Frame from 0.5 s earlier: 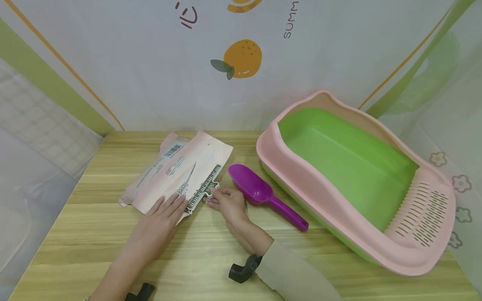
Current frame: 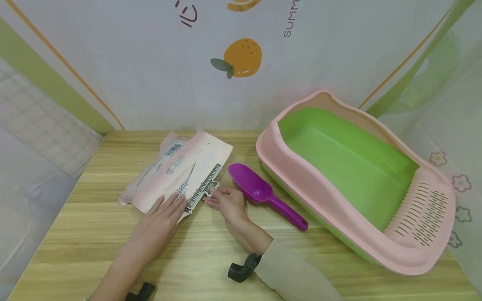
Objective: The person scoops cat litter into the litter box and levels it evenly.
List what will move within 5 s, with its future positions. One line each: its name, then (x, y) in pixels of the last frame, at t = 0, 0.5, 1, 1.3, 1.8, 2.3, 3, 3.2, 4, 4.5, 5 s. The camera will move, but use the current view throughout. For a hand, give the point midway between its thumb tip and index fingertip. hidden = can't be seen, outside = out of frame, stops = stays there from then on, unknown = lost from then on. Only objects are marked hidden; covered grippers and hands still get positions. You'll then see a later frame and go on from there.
black and white bag clip: (206, 188) (206, 188) (207, 189) (207, 189) (210, 193) (214, 201) (219, 206) stops
right hand: (208, 189) (208, 189) (210, 190) (211, 192) (214, 197) (218, 203) (222, 207) stops

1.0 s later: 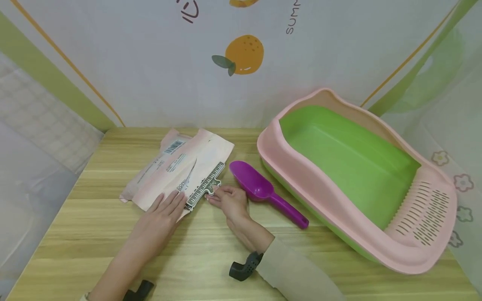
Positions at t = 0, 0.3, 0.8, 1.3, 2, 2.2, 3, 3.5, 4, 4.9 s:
black and white bag clip: (207, 186) (208, 187) (210, 191) (214, 198) (219, 203) stops
right hand: (210, 188) (211, 189) (215, 194) (218, 201) (222, 204) (223, 203) (223, 203) (224, 203) (225, 205) (212, 173)

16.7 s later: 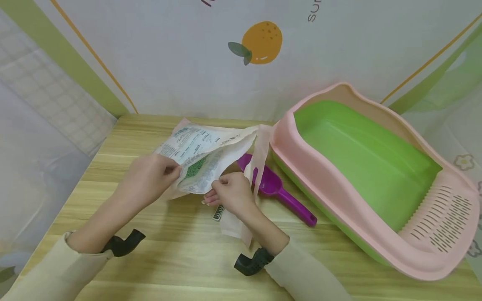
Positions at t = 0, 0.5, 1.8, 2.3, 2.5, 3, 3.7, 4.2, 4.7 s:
purple plastic scoop: (274, 186) (274, 186) (274, 186) (274, 186) (274, 186) (274, 187) (277, 187) (281, 193) (298, 199)
left hand: (175, 174) (157, 172) (151, 150) stops
right hand: (207, 188) (209, 194) (189, 210) (251, 200) (276, 198) (284, 203) (284, 204) (290, 210) (312, 223)

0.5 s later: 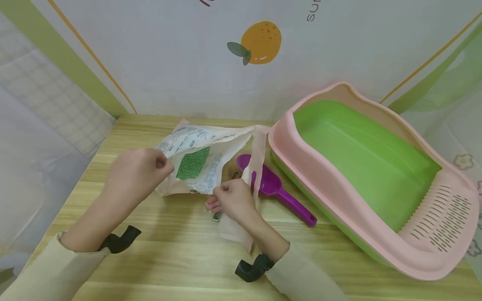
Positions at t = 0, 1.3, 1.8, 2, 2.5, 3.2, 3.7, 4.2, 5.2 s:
purple plastic scoop: (274, 186) (274, 186) (274, 186) (273, 187) (273, 187) (277, 187) (281, 193) (297, 199) (255, 175)
left hand: (156, 172) (151, 150) stops
right hand: (208, 195) (188, 210) (250, 201) (276, 198) (284, 203) (283, 204) (290, 210) (311, 224) (283, 195)

